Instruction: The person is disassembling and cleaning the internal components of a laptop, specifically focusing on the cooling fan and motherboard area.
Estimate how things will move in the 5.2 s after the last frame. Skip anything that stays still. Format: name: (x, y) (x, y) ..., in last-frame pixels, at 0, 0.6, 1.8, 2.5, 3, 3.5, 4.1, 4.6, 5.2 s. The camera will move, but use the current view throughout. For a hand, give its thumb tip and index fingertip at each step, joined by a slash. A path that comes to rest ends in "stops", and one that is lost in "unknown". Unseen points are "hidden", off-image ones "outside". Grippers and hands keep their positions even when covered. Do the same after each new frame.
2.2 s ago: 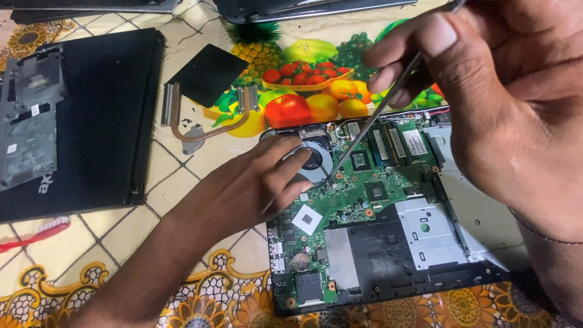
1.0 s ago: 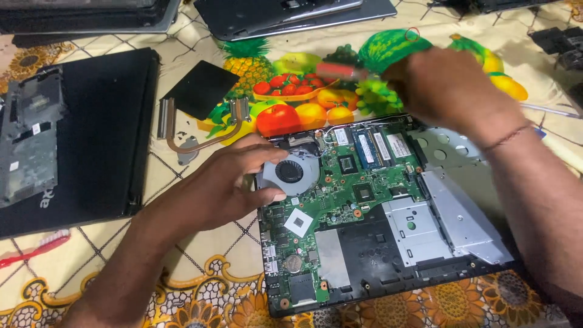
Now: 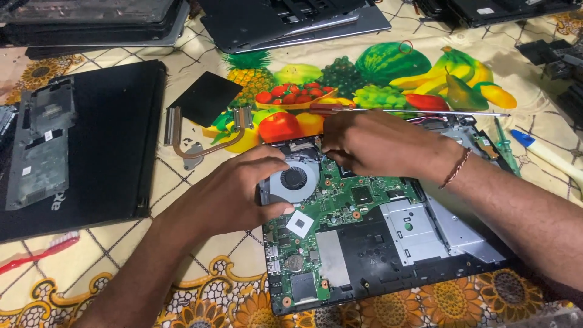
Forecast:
small green screwdriver: (506, 146) (506, 146) (506, 146) (427, 156) (373, 163) (362, 159) stops
silver laptop cooling fan: (291, 181) (290, 183) (299, 180) (301, 178) (300, 181) (309, 176) stops
left hand: (286, 210)/(286, 167) (282, 208)/(286, 170) (290, 208)/(290, 177) (296, 205)/(291, 169) (297, 211)/(293, 169) (316, 167)/(325, 153) (316, 168)/(324, 155) (316, 168)/(323, 156) (322, 171)/(322, 155)
right hand: (339, 158)/(341, 162) (346, 163)/(343, 165) outside/(518, 326) (545, 130)/(545, 126) (432, 168)/(364, 157) (410, 180)/(356, 155) (393, 180)/(353, 156) (392, 177)/(353, 154) (393, 183)/(353, 156)

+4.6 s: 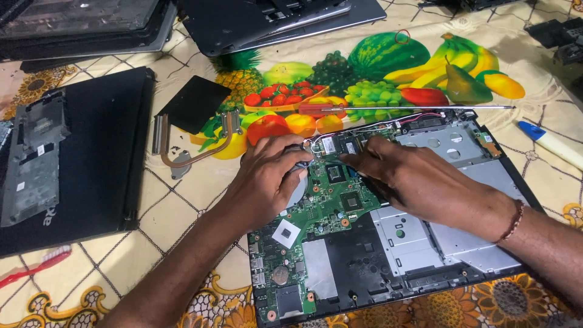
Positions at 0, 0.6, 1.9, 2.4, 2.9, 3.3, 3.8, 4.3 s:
right hand: (383, 179)/(341, 157) (385, 185)/(341, 159) (377, 174)/(345, 161) (374, 178)/(343, 160) (372, 178)/(344, 161) stops

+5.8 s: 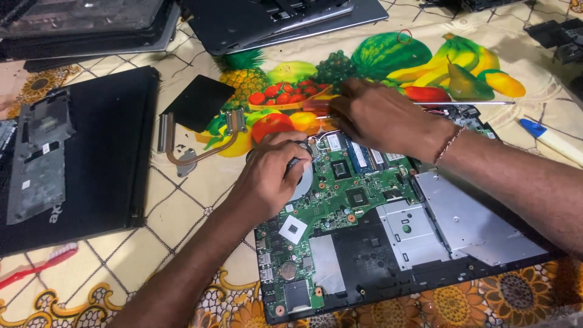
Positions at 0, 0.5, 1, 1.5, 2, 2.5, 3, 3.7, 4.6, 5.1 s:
small green screwdriver: (346, 116) (358, 114) stops
silver laptop cooling fan: (293, 177) (295, 177) (294, 174) (284, 178) (257, 132) (270, 100) stops
paintbrush with white and blue handle: (570, 153) (570, 153) (570, 153) (570, 153) (570, 153) (570, 153) (570, 153) (570, 153) (570, 153) outside
left hand: (301, 162)/(307, 158) (303, 157)/(305, 154) (298, 153)/(301, 143) (287, 214)/(265, 162) (266, 158)/(235, 124) (111, 99)/(99, 90) (198, 135)/(194, 117) (261, 167)/(261, 152) (260, 169)/(261, 155) (258, 167)/(261, 157)
right hand: (341, 127)/(342, 118) (318, 159)/(309, 160) (321, 143)/(320, 146) (315, 156)/(306, 158) (278, 128)/(272, 116) (285, 94)/(279, 90) (449, 89)/(436, 74) (511, 94)/(513, 87) (561, 70)/(560, 68) (574, 143)/(581, 137)

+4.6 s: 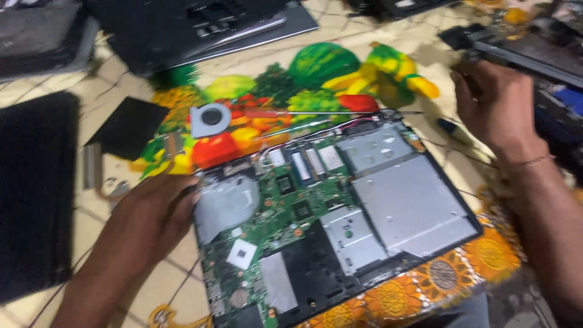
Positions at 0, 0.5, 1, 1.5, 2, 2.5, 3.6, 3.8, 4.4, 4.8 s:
paintbrush with white and blue handle: (474, 149) (497, 154) (503, 48) (343, 187) (345, 198) (226, 298) (144, 303) outside (140, 206) (199, 190)
left hand: (198, 198)/(200, 182) (196, 197)/(200, 184) (196, 198)/(198, 180) (195, 201)/(198, 183) (195, 200)/(198, 185) (190, 201)/(196, 186) (167, 207)/(188, 175) (165, 205)/(185, 172) (170, 195)/(179, 162) (173, 195)/(178, 161)
right hand: (459, 78)/(458, 75) (477, 137)/(482, 131) (534, 12)/(544, 18) (360, 189)/(367, 188) (362, 217)/(352, 199) (238, 262)/(225, 258) (167, 298)/(139, 300) (220, 289)/(195, 313) (145, 191)/(173, 185) (202, 155)/(214, 160)

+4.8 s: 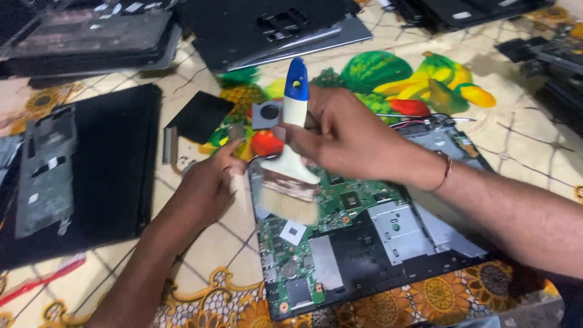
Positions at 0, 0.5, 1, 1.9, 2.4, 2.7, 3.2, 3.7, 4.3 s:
paintbrush with white and blue handle: (291, 150) (441, 97) (529, 57) outside (513, 247) (446, 235) outside (479, 251) (372, 297)
left hand: (240, 173)/(245, 145) (241, 171)/(241, 145) (237, 174)/(238, 144) (239, 175)/(237, 145) (242, 176)/(240, 141) (243, 177)/(243, 142) (241, 178)/(242, 153) (248, 170)/(252, 174) (225, 180)/(241, 141)
right hand: (283, 130)/(290, 137) (448, 66)/(453, 81) (520, 45)/(524, 49) outside/(577, 141) (519, 244)/(504, 228) (445, 255)/(432, 250) outside (518, 253)/(517, 235) (399, 309)/(383, 286)

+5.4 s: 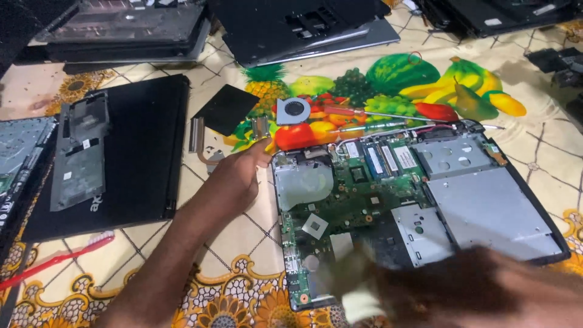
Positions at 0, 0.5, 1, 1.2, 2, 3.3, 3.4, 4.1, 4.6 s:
silver laptop cooling fan: (292, 111) (292, 111) (292, 111) (292, 111) (292, 111) (292, 111) (292, 111) (292, 189) (309, 191)
paintbrush with white and blue handle: hidden hidden hidden (533, 150) hidden (536, 152) (536, 152) (582, 166) hidden
copper heat pipe with heatsink: (220, 162) (220, 162) (230, 152) (230, 154) (262, 164) (229, 163) (228, 164) (233, 175) (233, 175)
left hand: (250, 172)/(269, 143) (213, 147)/(224, 124) (240, 159)/(245, 151) (237, 155)/(243, 148) (270, 172)/(278, 173) (242, 169)/(243, 175) (246, 163)/(248, 160) (273, 140)/(333, 167) (287, 149)/(343, 163)

